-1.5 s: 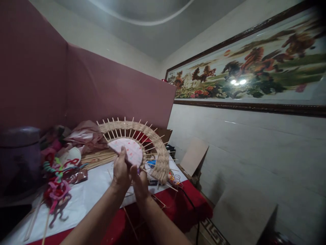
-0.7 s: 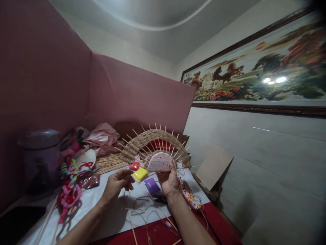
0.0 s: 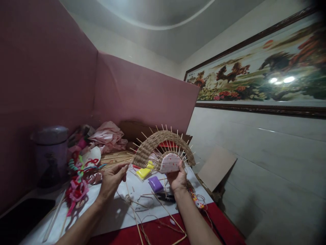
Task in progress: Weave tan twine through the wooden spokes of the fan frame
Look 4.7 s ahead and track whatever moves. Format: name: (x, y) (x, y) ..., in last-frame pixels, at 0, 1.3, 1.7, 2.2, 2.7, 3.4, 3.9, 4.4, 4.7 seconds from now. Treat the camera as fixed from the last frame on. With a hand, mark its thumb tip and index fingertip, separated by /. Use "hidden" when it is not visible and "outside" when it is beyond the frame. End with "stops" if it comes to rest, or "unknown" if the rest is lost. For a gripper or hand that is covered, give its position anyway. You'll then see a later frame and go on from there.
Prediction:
woven fan frame with wooden spokes: (166, 150) (170, 153) (171, 153) (170, 153) (166, 153) (165, 154) (163, 156) (162, 159) (161, 158)
tan twine strand: (143, 216) (148, 227) (146, 225) (145, 225) (143, 223) (143, 223) (144, 228) (143, 225) (143, 223)
left hand: (129, 167)/(130, 165) (133, 167)/(133, 167) (130, 166)/(131, 167) (133, 172)/(134, 169) (130, 170)/(131, 167) (130, 171)/(131, 168) (131, 171)/(131, 169) (130, 175)/(131, 179) (132, 176)/(132, 179)
right hand: (181, 160)/(176, 158) (187, 160)/(180, 157) (187, 159)/(182, 158) (186, 159)/(180, 157) (177, 158)/(174, 157) (176, 159)/(172, 158) (174, 160)/(171, 159) (172, 163)/(171, 163) (172, 164)/(171, 163)

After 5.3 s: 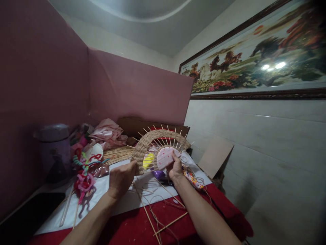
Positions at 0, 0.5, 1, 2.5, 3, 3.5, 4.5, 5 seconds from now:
woven fan frame with wooden spokes: (161, 147) (162, 148) (162, 148) hidden (165, 147) (163, 144) (163, 141) (165, 141)
tan twine strand: (150, 207) (150, 207) (150, 206) (154, 201) (153, 197) (153, 197) (153, 198) (152, 201)
left hand: (135, 166)/(135, 168) (133, 166)/(136, 163) (134, 166)/(135, 167) (144, 173)/(147, 168) (143, 166)/(143, 162) unknown

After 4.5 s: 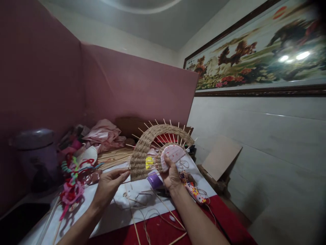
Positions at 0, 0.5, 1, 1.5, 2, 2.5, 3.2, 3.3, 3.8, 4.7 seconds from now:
tan twine strand: (144, 218) (143, 220) (142, 220) (141, 220) (141, 219) (142, 221) (144, 219) (144, 220) (139, 220) (137, 221)
left hand: (130, 172)/(131, 169) (125, 172)/(127, 170) (124, 174)/(126, 172) (128, 178)/(131, 173) (128, 177)/(131, 172) (127, 176)/(134, 171) (135, 177)/(137, 174) (135, 176)/(138, 178) (130, 179)/(129, 183) (134, 176)/(131, 183)

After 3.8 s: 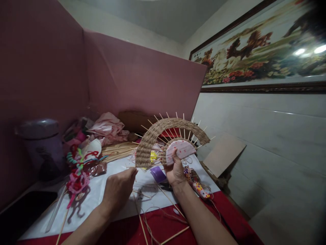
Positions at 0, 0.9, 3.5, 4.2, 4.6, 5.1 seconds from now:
woven fan frame with wooden spokes: (171, 140) hidden (163, 147) (164, 144) (161, 146) (157, 148)
left hand: (135, 172)/(133, 175) (138, 169)/(135, 175) (144, 177)/(149, 167) (146, 181)/(150, 177) (146, 183)/(146, 173) (145, 182)/(146, 171)

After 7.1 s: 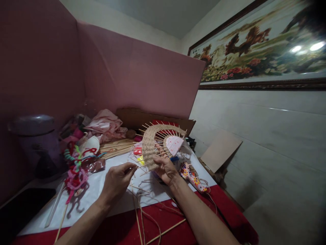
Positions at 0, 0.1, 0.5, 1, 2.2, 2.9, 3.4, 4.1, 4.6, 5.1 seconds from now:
woven fan frame with wooden spokes: (162, 142) (161, 142) (157, 144) (158, 144) (157, 147) (152, 148) (152, 150) (153, 149) (154, 147) (157, 146)
tan twine strand: (140, 204) (140, 204) (138, 205) (138, 205) (134, 200) (136, 204) (135, 204) (135, 204) (135, 203) (133, 201)
left hand: (137, 167)/(138, 168) (137, 167)/(138, 169) (139, 167)/(136, 176) (139, 167)/(136, 174) (134, 164)/(131, 167) (137, 165)/(136, 170) (137, 165)/(135, 169) (136, 165)/(134, 170) (134, 163)/(131, 169) (131, 164)/(129, 167)
right hand: (154, 160)/(155, 146) (154, 160)/(155, 147) (151, 162)/(152, 148) (151, 162)/(153, 148) (153, 162)/(154, 148) (150, 166)/(147, 154) (150, 164)/(147, 151) (150, 165)/(147, 151) (150, 166)/(147, 154) (151, 163)/(151, 148)

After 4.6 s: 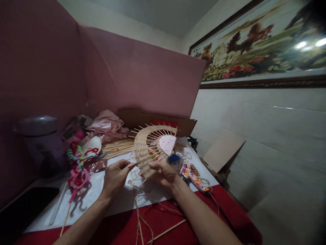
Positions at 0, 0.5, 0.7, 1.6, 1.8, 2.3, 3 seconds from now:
woven fan frame with wooden spokes: (155, 147) (158, 145) (157, 145) (154, 147) (151, 147) (151, 146) (148, 148)
tan twine strand: (136, 202) (135, 201) (134, 201) (132, 201) (130, 202) stops
left hand: (136, 162)/(132, 169) (132, 163)/(130, 167) (133, 163)/(130, 166) (130, 161)/(126, 167) (129, 160)/(126, 163) (133, 159)/(132, 162) (123, 155)/(121, 156)
right hand: (151, 165)/(148, 153) (152, 163)/(152, 148) (152, 163)/(152, 148) (151, 166)/(148, 154) (151, 169)/(147, 155) (155, 167)/(149, 153) (153, 172)/(146, 154)

